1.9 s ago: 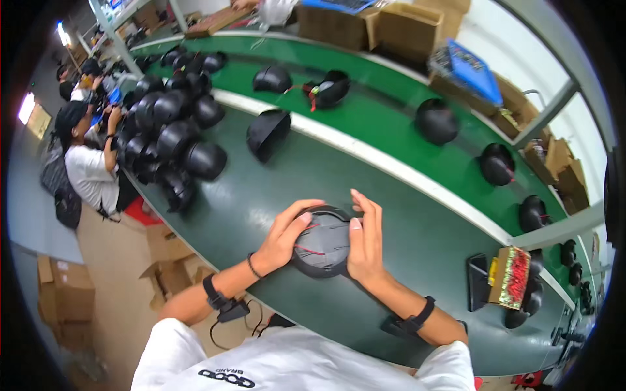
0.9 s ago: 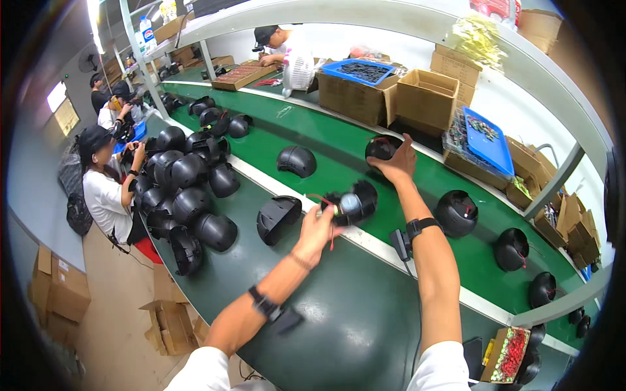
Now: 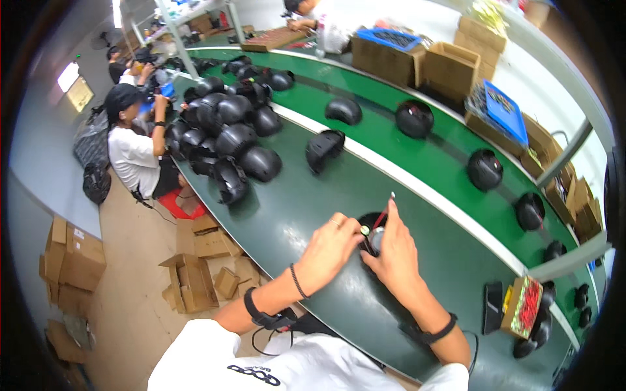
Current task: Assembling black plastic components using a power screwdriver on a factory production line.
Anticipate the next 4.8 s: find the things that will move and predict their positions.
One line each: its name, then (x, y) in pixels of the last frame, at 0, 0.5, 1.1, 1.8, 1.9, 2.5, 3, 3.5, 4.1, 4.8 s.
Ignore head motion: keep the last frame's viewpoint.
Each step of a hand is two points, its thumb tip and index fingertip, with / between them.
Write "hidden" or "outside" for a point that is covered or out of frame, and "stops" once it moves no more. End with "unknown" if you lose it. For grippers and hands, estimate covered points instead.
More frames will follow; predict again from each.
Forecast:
black half shell with motor and wires: (375, 233) (376, 233) (375, 229) (376, 228) (376, 228) (372, 228) (378, 228) (385, 236) (382, 229) (373, 215)
left hand: (359, 238)/(358, 228) (353, 237)/(352, 234) (357, 233)/(354, 233) (360, 223)/(358, 221) (360, 225)/(358, 224) (357, 245)/(358, 239) (358, 248)/(360, 238) (378, 233)/(383, 207) (372, 235)/(367, 197) (348, 208)/(352, 198)
right hand: (367, 255)/(395, 202) (368, 255)/(394, 208) (369, 255)/(391, 213) (370, 253)/(391, 211) (370, 254)/(391, 211) (369, 250)/(392, 209) (369, 241)/(399, 204) (392, 237)/(396, 210) (395, 247)/(401, 242) (363, 263)/(362, 257)

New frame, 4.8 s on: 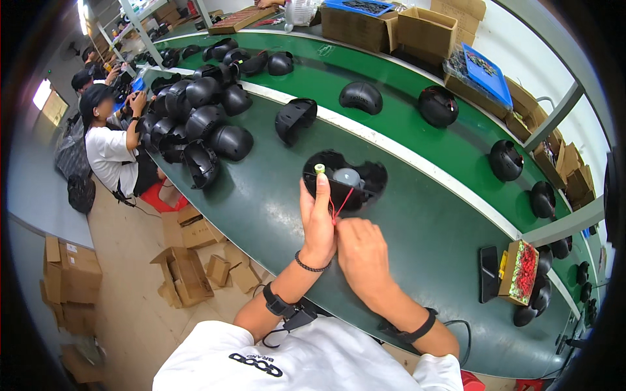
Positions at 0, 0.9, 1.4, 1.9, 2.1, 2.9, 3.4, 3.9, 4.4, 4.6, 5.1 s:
black half shell with motor and wires: (344, 182) (322, 204) (332, 218) (328, 218) (327, 214) (374, 76) (405, 91) stops
black plastic half shell: (361, 97) (372, 138) (365, 211) (361, 213) (362, 212) (385, 78) (420, 94) stops
black half shell with motor and wires: (253, 63) (253, 63) (253, 63) (253, 63) (253, 63) (253, 63) (240, 74) (301, 61) (382, 210) (369, 215) (371, 209)
left hand: (318, 177)/(323, 166) (327, 192)/(332, 177) (339, 203)/(348, 181) (336, 192)/(351, 186) (331, 190)/(345, 182) (358, 66)/(345, 70) (249, 70)/(240, 81) (282, 65)/(276, 60) (357, 194)/(363, 159) (343, 210)/(347, 203) (356, 219)/(352, 217)
right hand: (342, 235)/(340, 229) (382, 160)/(383, 119) (354, 258)/(364, 190) (352, 260)/(358, 189) (351, 251)/(371, 183) (359, 212)/(372, 180) (361, 213)/(373, 182) (370, 209)/(392, 174) (377, 226)/(390, 182) (370, 234)/(379, 188) (366, 228)/(378, 187)

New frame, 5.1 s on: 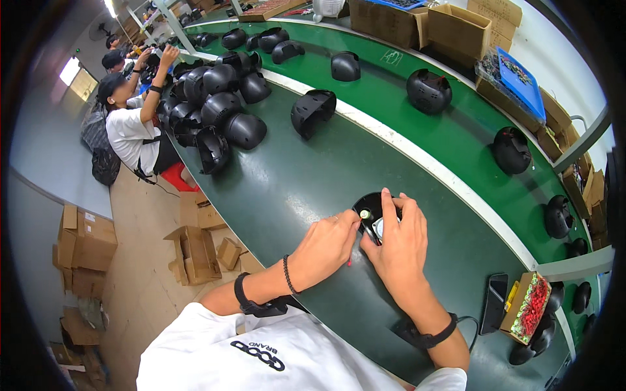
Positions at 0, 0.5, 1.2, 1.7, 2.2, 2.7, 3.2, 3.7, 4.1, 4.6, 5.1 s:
black half shell with motor and wires: (375, 217) (379, 216) (388, 217) (393, 189) (375, 176) (353, 164) (269, 183) (295, 209) (325, 219) (337, 222) (327, 194)
black plastic half shell: (313, 112) (313, 112) (313, 112) (313, 112) (313, 112) (313, 112) (313, 112) (340, 156) (371, 219) (364, 227) (363, 198)
left hand: (359, 225)/(356, 222) (360, 234)/(360, 227) (355, 243)/(362, 215) (378, 193)/(375, 153) (372, 195)/(356, 144) (347, 171)/(327, 141) (262, 168)/(280, 171) (320, 192)/(322, 183) (339, 210)/(347, 186) (351, 216)/(361, 190) (341, 173)/(356, 166)
right hand: (371, 236)/(388, 193) (375, 231)/(396, 191) (379, 225)/(404, 189) (395, 219)/(420, 177) (397, 202)/(400, 200) (362, 210)/(368, 211) (338, 208)/(325, 196) (334, 156)/(352, 136) (377, 206)/(387, 193) (374, 206)/(367, 192) (373, 154)/(393, 133)

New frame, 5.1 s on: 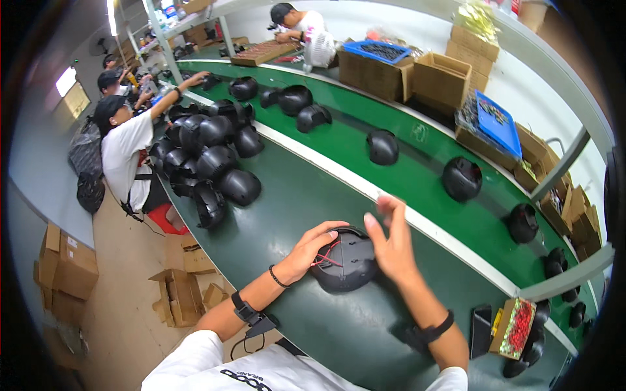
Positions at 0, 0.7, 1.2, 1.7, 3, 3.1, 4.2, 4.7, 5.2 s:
black half shell with motor and wires: (331, 259) (367, 131) (399, 148) stops
black plastic half shell: (361, 260) (382, 136) (412, 146) stops
black plastic half shell: (382, 147) (393, 229) (376, 254) (378, 259) (282, 187) stops
left hand: (337, 234)/(350, 226) (358, 126)/(354, 124) (362, 117)/(347, 109) (320, 145)/(312, 121) (350, 217)/(348, 214) (350, 214)/(348, 212) (352, 217)/(351, 216) (338, 218)/(350, 200) (349, 213)/(358, 189)
right hand: (367, 217)/(384, 196) (384, 253)/(398, 218) (358, 278)/(384, 239) (361, 278)/(389, 238) (352, 222)/(357, 206) (353, 222)/(358, 207) (352, 237)/(356, 223) (351, 242)/(356, 227) (364, 232)/(372, 214)

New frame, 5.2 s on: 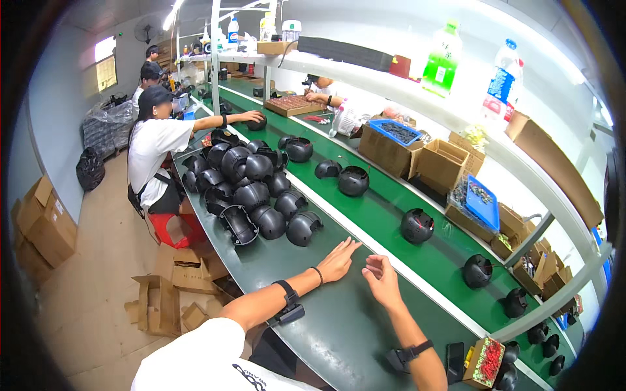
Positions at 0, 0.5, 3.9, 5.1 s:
left hand: (347, 259)/(357, 241) (349, 259)/(354, 247) (334, 278)/(341, 266) unknown
right hand: (363, 271)/(370, 259) outside (543, 347)/(525, 327) (366, 274)/(368, 240)

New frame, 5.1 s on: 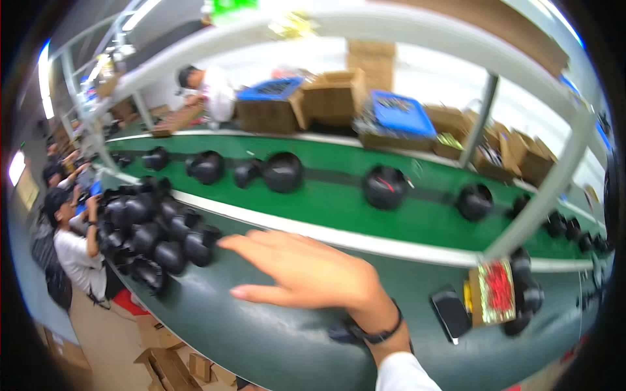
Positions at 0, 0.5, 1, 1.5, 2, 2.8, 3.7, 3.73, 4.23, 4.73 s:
right hand: (249, 292)/(242, 242) (245, 294)/(247, 266) (247, 299)/(250, 270) (334, 295)/(349, 261) (339, 291)/(351, 261) (372, 254)/(370, 254) (373, 235)/(372, 236) stops

